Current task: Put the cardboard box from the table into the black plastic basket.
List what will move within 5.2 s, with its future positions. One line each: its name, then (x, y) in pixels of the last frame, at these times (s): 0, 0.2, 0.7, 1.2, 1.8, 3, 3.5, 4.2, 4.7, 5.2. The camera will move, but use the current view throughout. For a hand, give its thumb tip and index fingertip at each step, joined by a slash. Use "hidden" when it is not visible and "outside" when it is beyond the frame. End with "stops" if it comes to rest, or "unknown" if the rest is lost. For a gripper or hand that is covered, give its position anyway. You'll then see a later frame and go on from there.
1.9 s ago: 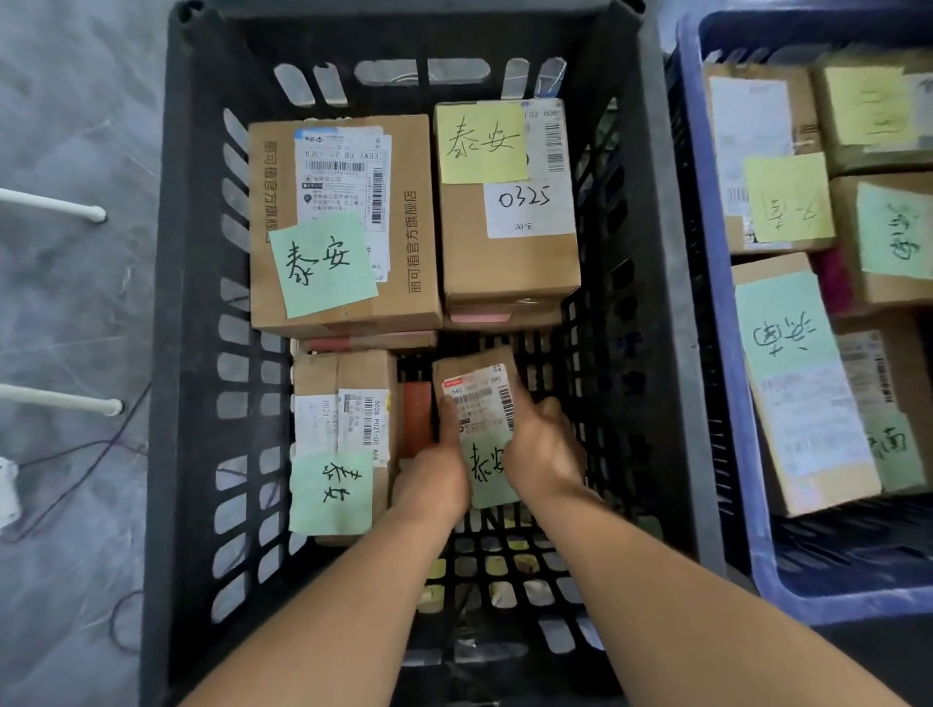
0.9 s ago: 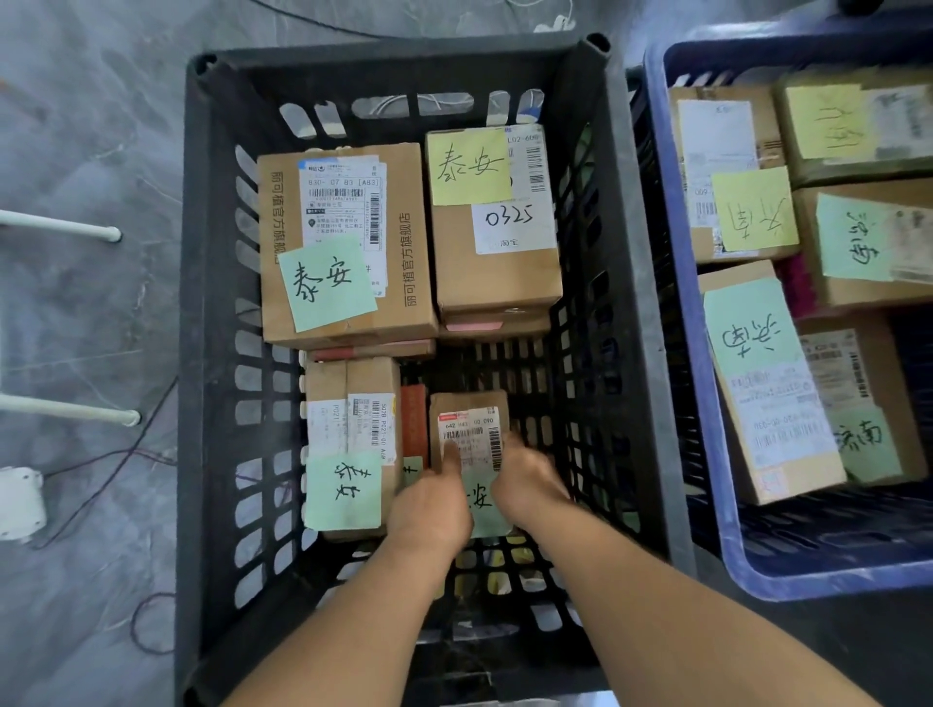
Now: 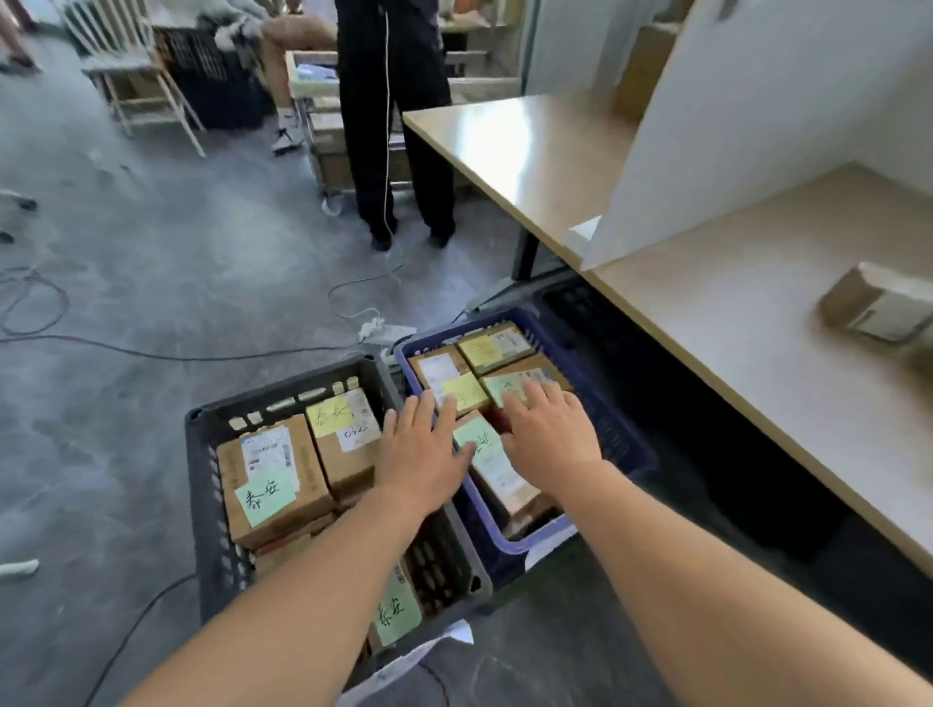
cardboard box with blue sticker and yellow note: hidden outside outside outside outside outside (857, 488) (603, 424) (415, 460) (387, 528)
left hand: (473, 432)/(449, 384) (572, 406)/(544, 356) outside/(918, 390) outside outside outside outside (658, 501)/(620, 420) (407, 523)/(373, 456) (364, 574)/(339, 518)
right hand: (499, 426)/(504, 382) (600, 410)/(610, 362) outside outside outside outside outside (706, 489)/(692, 414) (459, 486)/(437, 408) (412, 530)/(390, 469)

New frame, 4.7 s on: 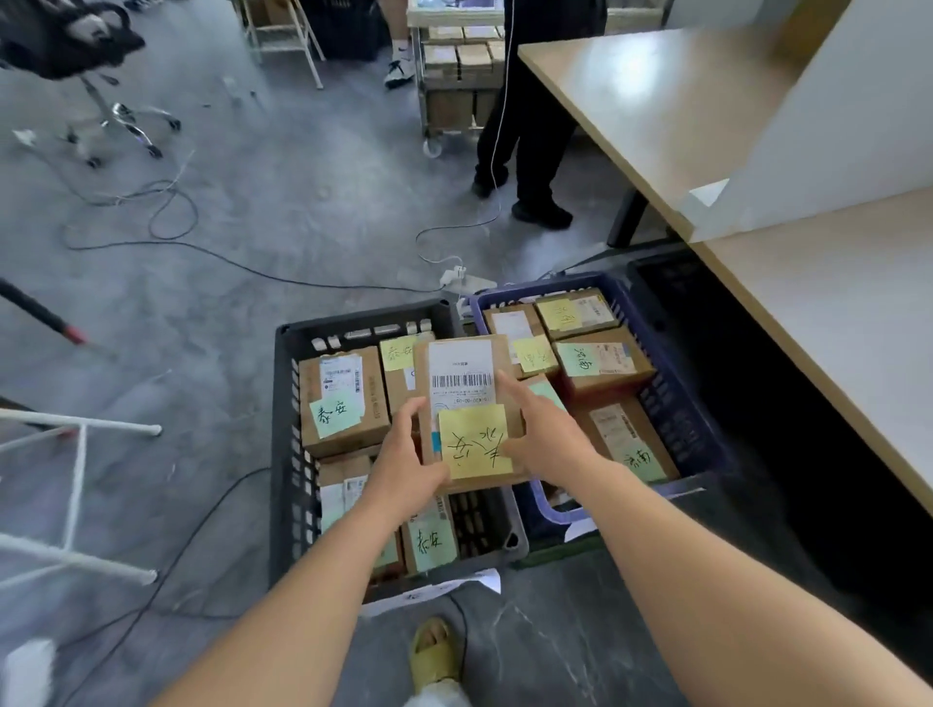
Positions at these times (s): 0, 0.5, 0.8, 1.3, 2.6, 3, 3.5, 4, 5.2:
cardboard box with blue sticker and yellow note: (468, 411) (426, 459) (428, 494) (403, 485) (417, 468) (415, 462) stops
left hand: (448, 468)/(426, 398) (404, 505)/(389, 449) (403, 528)/(390, 479) (372, 506)/(365, 476) (373, 479)/(365, 445) (376, 472)/(361, 438) (477, 417)/(464, 378) (824, 470)/(790, 405) outside
right hand: (504, 444)/(496, 363) (454, 476)/(442, 415) (447, 503)/(450, 443) (410, 506)/(427, 444) (455, 473)/(449, 438) (448, 471)/(449, 442) (515, 415)/(524, 397) (873, 487)/(900, 447) outside

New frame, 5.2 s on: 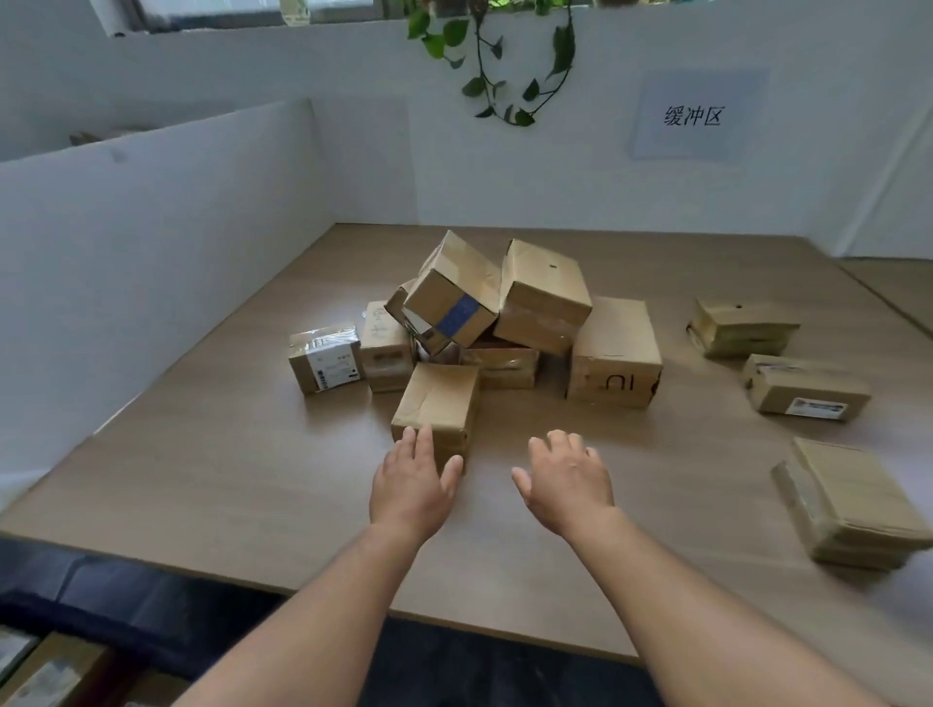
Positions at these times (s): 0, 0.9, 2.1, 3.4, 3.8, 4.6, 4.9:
plain cardboard box with yellow note: (436, 408) (431, 426) (293, 588) outside outside outside outside
left hand: (455, 450)/(421, 414) (415, 448)/(393, 396) (257, 662)/(222, 625) outside outside outside outside
right hand: (514, 462)/(535, 449) (437, 459)/(468, 390) (337, 611)/(341, 581) outside outside outside outside

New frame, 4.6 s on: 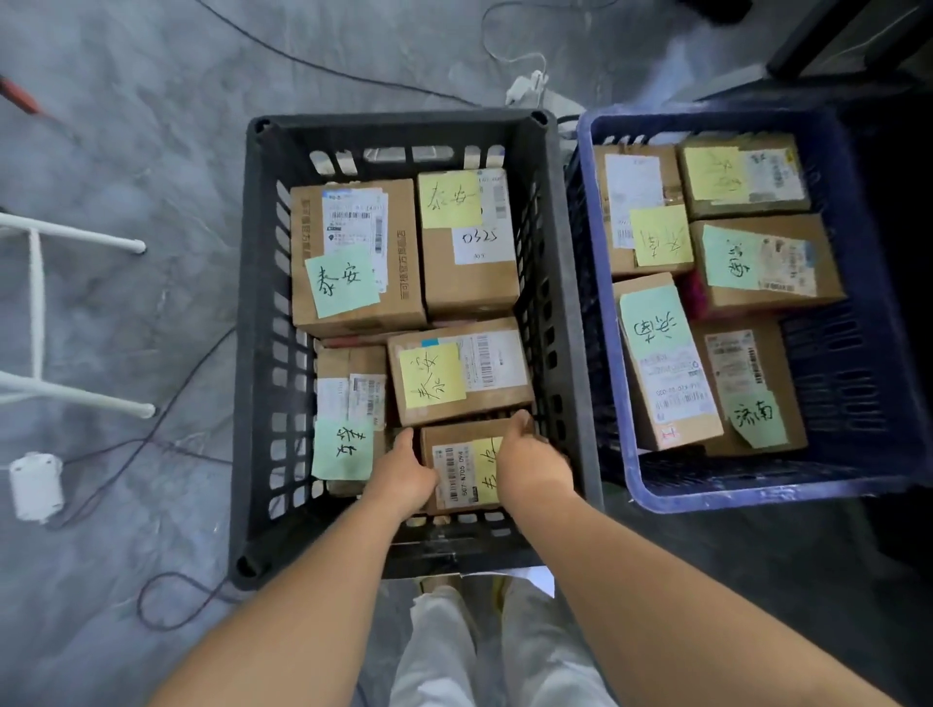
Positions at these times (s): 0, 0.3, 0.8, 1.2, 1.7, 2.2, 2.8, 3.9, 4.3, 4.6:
left hand: (436, 471)/(422, 430) (448, 426)/(436, 380) outside/(899, 271) outside unknown
right hand: (520, 477)/(527, 406) (543, 437)/(536, 397) outside unknown

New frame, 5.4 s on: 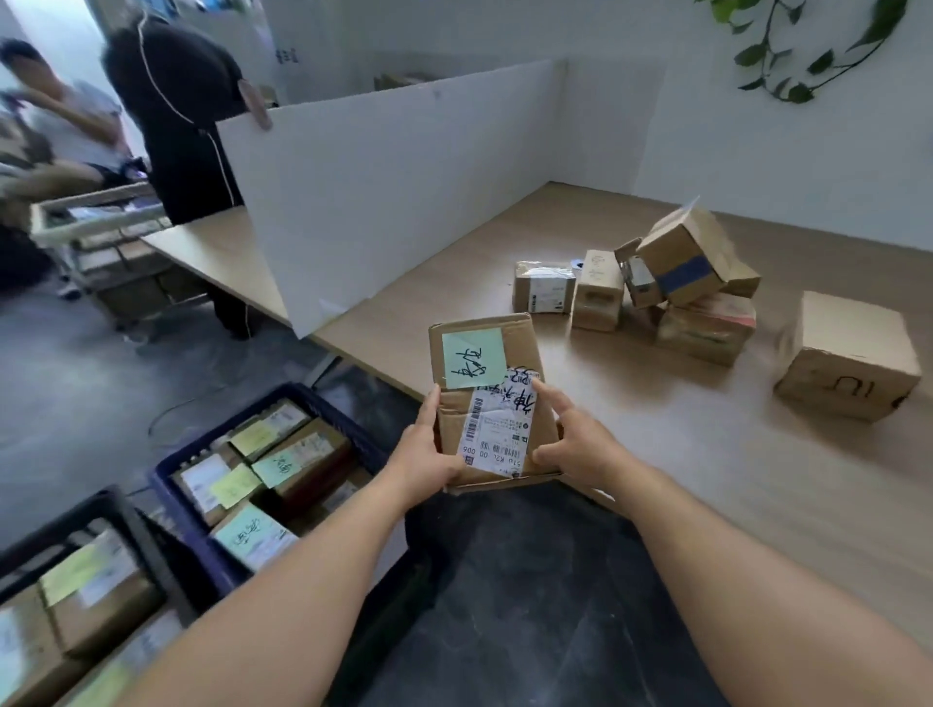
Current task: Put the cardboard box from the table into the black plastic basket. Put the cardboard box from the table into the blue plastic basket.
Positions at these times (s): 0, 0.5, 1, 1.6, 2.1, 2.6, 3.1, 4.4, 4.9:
large cardboard box with hole and green note: (493, 401) (301, 492) (108, 612) outside outside outside stops
left hand: (473, 462)/(435, 380) (279, 585)/(222, 505) outside outside outside outside (168, 572)/(143, 530) (720, 394)/(700, 359) (774, 357)/(763, 327)
right hand: (538, 456)/(531, 377) (349, 535)/(333, 458) (152, 640)/(120, 567) outside outside outside (211, 556)/(217, 514) (749, 408)/(760, 391) (833, 390)/(855, 381)

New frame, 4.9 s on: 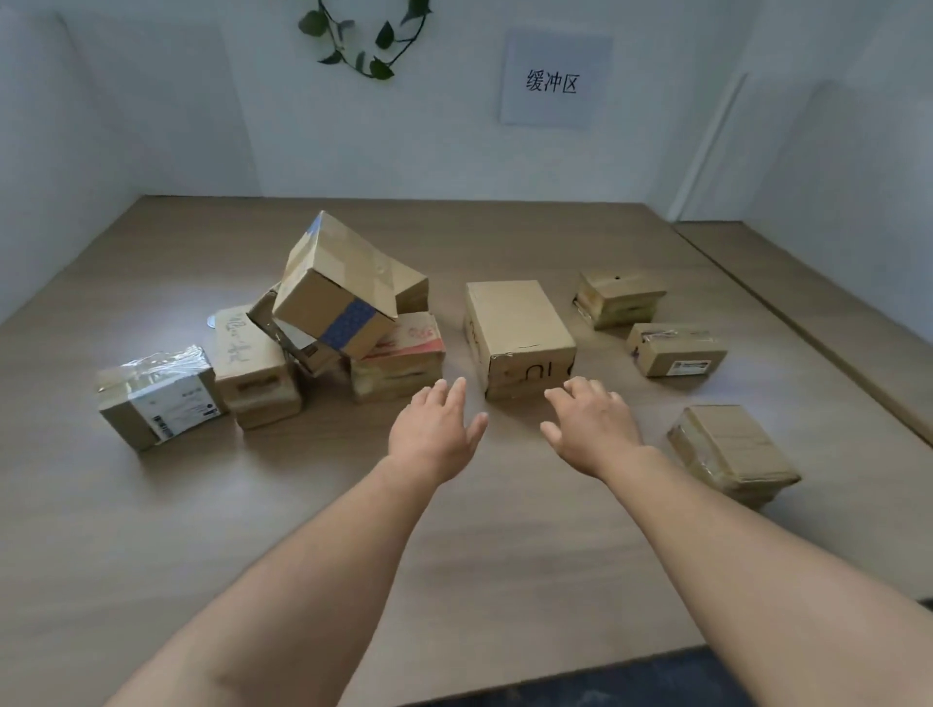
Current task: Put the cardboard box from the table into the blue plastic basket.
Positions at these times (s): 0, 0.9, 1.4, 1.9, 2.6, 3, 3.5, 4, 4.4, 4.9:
cardboard box with black OIO lettering: (519, 337) (517, 333) (535, 395) (552, 405) (555, 550) (484, 575) outside outside outside outside
left hand: (483, 407)/(457, 368) (504, 338)/(486, 334) (502, 365)/(495, 360) (537, 353)/(504, 371) (542, 598)/(515, 578) outside/(418, 595) outside outside outside outside
right hand: (542, 416)/(551, 391) (553, 342)/(584, 321) (559, 372)/(565, 371) (611, 339)/(596, 376) (623, 563)/(605, 529) (576, 642)/(540, 525) outside/(231, 681) outside outside outside

